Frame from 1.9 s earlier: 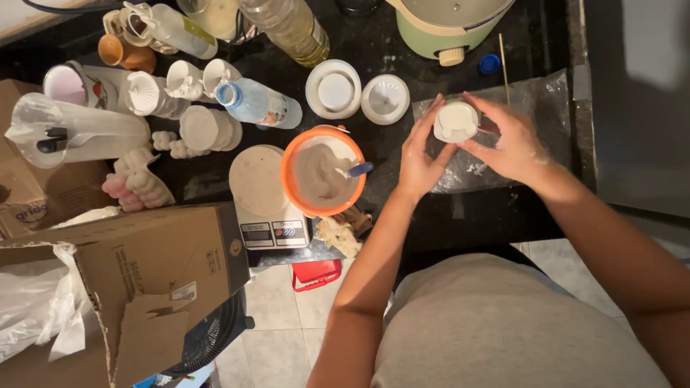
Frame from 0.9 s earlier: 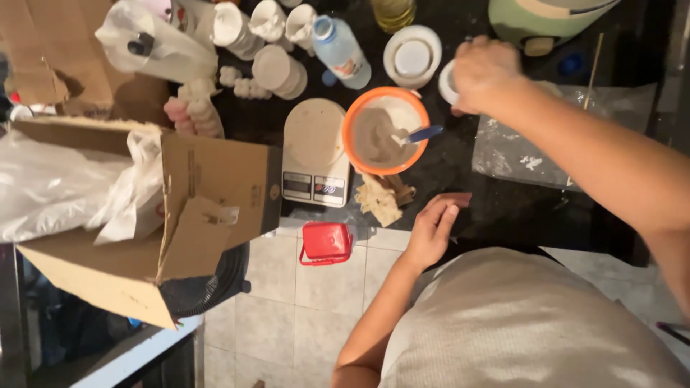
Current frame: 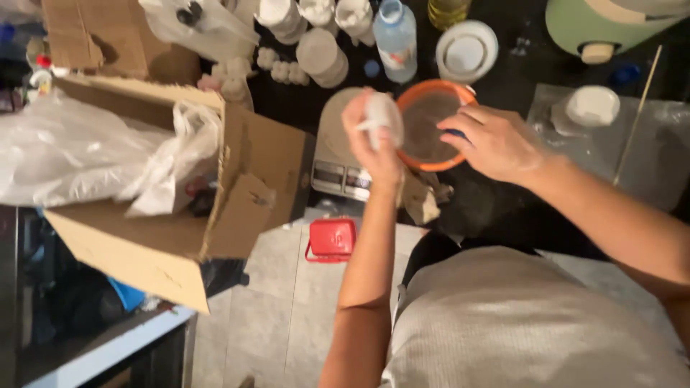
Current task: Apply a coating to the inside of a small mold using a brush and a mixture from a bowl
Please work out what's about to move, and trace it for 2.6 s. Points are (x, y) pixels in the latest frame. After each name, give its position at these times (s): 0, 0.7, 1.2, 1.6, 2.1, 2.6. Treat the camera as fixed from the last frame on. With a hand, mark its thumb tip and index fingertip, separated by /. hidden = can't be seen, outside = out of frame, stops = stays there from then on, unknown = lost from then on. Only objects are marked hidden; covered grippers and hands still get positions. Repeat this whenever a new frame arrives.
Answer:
small round translucent silicone mold: (383, 122) (386, 118) (399, 131) (413, 137) (412, 141) (411, 150)
spoon with blue handle: (451, 134) (478, 133) (531, 118) (469, 189) (525, 156) (602, 122)
left hand: (382, 133)/(363, 99) (372, 122)/(373, 93) (356, 109)/(406, 102) (367, 112)/(422, 104) (369, 116)/(424, 104) (364, 128)/(431, 113)
right hand: (443, 139)/(443, 129) (517, 117)/(502, 122) (631, 121)/(593, 116) (492, 244)/(491, 218) (587, 195)/(584, 177) (654, 204)/(655, 214)

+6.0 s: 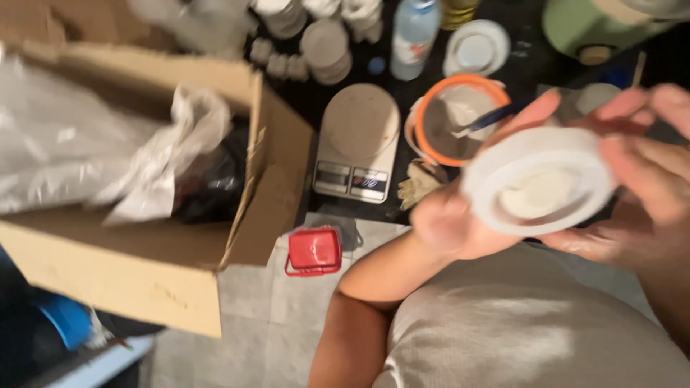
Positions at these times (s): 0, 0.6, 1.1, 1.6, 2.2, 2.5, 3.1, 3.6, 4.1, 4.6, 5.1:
small round translucent silicone mold: (538, 181) (610, 121) outside outside (411, 120) (422, 113) (434, 122) (448, 107) (513, 105) (514, 106) (458, 126)
spoon with blue handle: (482, 122) hidden hidden hidden (472, 114) (459, 129) (467, 131) (569, 110) (524, 153) (515, 156) (523, 115)
left hand: (457, 203)/(551, 103) (533, 105)/(622, 22) (649, 154)/(682, 29) (632, 141)/outside (376, 120)/(390, 84) (396, 112)/(396, 79) (414, 131)/(401, 101) (421, 95)/(441, 78) (478, 84)/(520, 63) (477, 86)/(523, 66) (424, 116)/(448, 89)
right hand: (536, 220)/(621, 143) (574, 49)/(595, 65) outside outside (481, 113)/(487, 104) (485, 131)/(486, 129) (517, 111)/(502, 119) (683, 105)/(648, 107) (584, 206)/(593, 180) (567, 205)/(585, 185) (593, 125)/(581, 116)

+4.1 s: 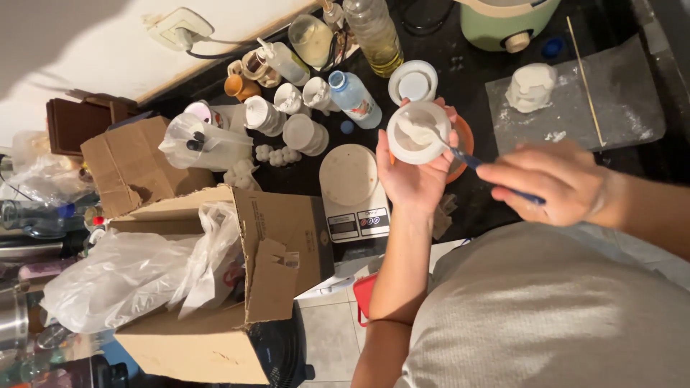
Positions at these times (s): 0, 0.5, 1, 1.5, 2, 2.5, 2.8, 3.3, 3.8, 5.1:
small round translucent silicone mold: (418, 133) (419, 134) (391, 161) (513, 194) (534, 179) (526, 186) (525, 185) (521, 184) (559, 174) (617, 209)
spoon with blue handle: (464, 157) (461, 162) (470, 121) (462, 141) stops
left hand: (383, 131)/(409, 103) (383, 132)/(411, 104) (360, 166)/(373, 139) (472, 195)/(478, 167) (550, 203)/(514, 166) (538, 209)/(506, 175) (535, 209)/(502, 176) (510, 198)/(498, 171) (544, 209)/(526, 171) (557, 213)/(567, 221)
right hand: (492, 191)/(484, 170) (483, 195)/(481, 176) (499, 118)/(492, 113) (527, 220)/(536, 158) (543, 201)/(540, 157) (537, 203)/(534, 165) (535, 202)/(534, 163) (532, 199)/(519, 162) (576, 216)/(554, 135) (637, 260)/(595, 161)

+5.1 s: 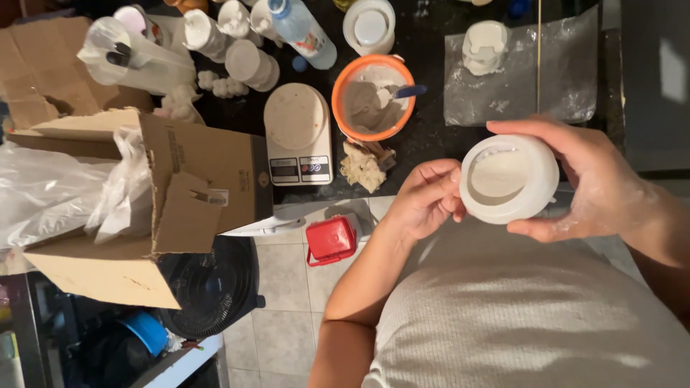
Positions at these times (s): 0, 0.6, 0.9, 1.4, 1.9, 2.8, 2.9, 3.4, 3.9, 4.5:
small round translucent silicone mold: (508, 179) (517, 202) (521, 220) (524, 213) (533, 222) (534, 215) (534, 215) (529, 216) (522, 208) (527, 207)
left hand: (459, 176)/(467, 186) (464, 194)/(489, 203) (477, 216)/(494, 213) (477, 217)/(492, 219) (482, 220)/(503, 217) (488, 220)/(499, 218) (483, 218)/(501, 219) (482, 216)/(485, 226) (468, 204)/(488, 206) (473, 208)/(497, 211)
right hand: (511, 227)/(497, 128) (516, 255)/(508, 153) (507, 279)/(511, 167) (501, 270)/(528, 154) (518, 274)/(528, 169) (522, 270)/(524, 168) (523, 268)/(524, 168) (522, 271)/(515, 170) (508, 263)/(510, 153) (521, 259)/(515, 166)

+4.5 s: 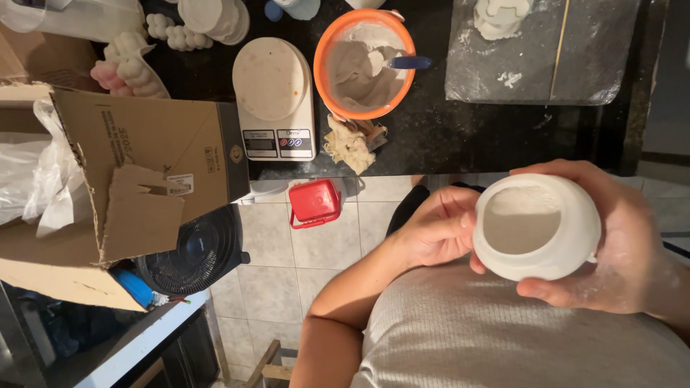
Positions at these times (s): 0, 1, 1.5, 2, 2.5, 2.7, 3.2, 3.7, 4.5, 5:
small round translucent silicone mold: (536, 227) (542, 219) (545, 237) (542, 225) (535, 226) (541, 217) (356, 170) (312, 134) (295, 122) (269, 118)
spoon with blue handle: (400, 63) (400, 63) (400, 63) (400, 63) (400, 63) (400, 63) (400, 63) (370, 48) (456, 42) (408, 136)
left hand: (472, 219)/(499, 224) (472, 234)/(498, 219) (476, 245)/(504, 233) (476, 242)/(502, 214) (481, 240)/(490, 235) (476, 278)/(479, 184) (394, 199)/(345, 140) (341, 148)/(298, 115) (329, 141)/(279, 96) (310, 141)/(258, 66)
right hand: (524, 290)/(527, 177) (539, 275)/(535, 165) (543, 296)/(528, 180) (530, 281)/(541, 176) (532, 279)/(528, 178) (533, 279)/(559, 160) (431, 133)/(446, 68) (366, 54)/(360, 43) (540, 35)/(513, 25) (438, 189)/(424, 182)

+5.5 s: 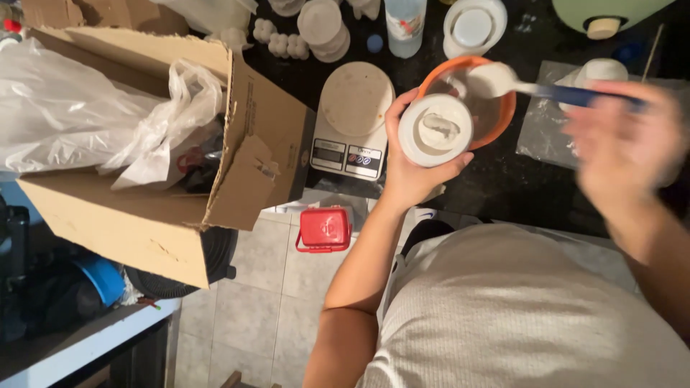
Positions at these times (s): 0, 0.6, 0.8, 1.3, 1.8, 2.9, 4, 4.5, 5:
small round translucent silicone mold: (436, 130) (549, 192) (530, 181) (534, 180) (530, 178) (521, 173) (523, 170) stops
spoon with blue handle: (550, 93) (497, 107) stops
left hand: (465, 158)/(413, 96) (570, 229)/(546, 164) (541, 213)/(521, 157) (531, 209)/(518, 159) (526, 207)/(511, 159) (521, 203)/(507, 155) (518, 201)/(514, 152) (518, 199)/(514, 150) (509, 200)/(503, 152)
right hand: (608, 100)/(606, 85) (544, 226)/(568, 168) (533, 203)/(549, 158) (535, 204)/(560, 159) (532, 201)/(554, 158) (526, 197)/(542, 157) (524, 192)/(544, 161) (528, 190)/(547, 161) (531, 200)/(553, 161)

